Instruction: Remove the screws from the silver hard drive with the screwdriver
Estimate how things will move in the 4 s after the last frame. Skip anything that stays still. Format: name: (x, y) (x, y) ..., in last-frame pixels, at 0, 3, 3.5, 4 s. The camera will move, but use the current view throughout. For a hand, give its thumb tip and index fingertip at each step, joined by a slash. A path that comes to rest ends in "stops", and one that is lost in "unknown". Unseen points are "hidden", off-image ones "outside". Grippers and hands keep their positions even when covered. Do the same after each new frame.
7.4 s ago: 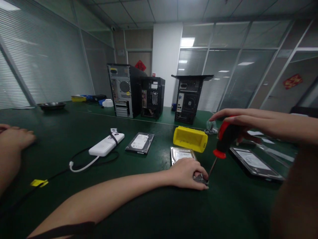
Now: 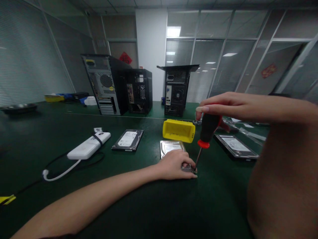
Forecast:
red and black screwdriver: hidden (203, 136) (208, 135) (210, 134)

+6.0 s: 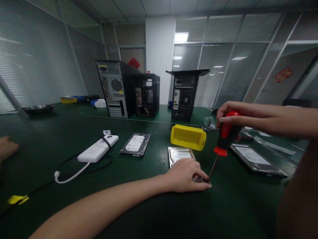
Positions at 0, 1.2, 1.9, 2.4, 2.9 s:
red and black screwdriver: (223, 144) (223, 147) (226, 149) (223, 147) (227, 149)
right hand: (226, 118)/(215, 121) (229, 126)/(214, 124) (219, 122)/(218, 133) (214, 124)/(218, 135) (221, 133)/(221, 137)

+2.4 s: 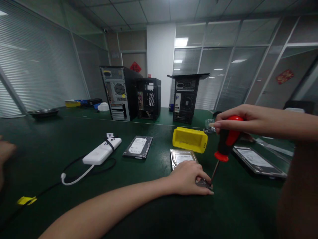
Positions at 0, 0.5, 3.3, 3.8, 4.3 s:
right hand: (215, 127)/(219, 138) (221, 136)/(222, 140) unknown

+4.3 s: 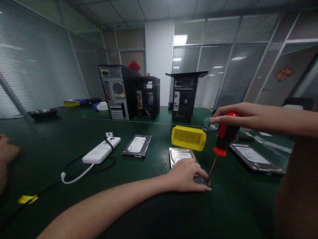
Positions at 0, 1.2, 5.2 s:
red and black screwdriver: (222, 145) (219, 144) (229, 148)
right hand: (213, 121)/(211, 123) (215, 126)/(206, 126) (223, 126)/(217, 133)

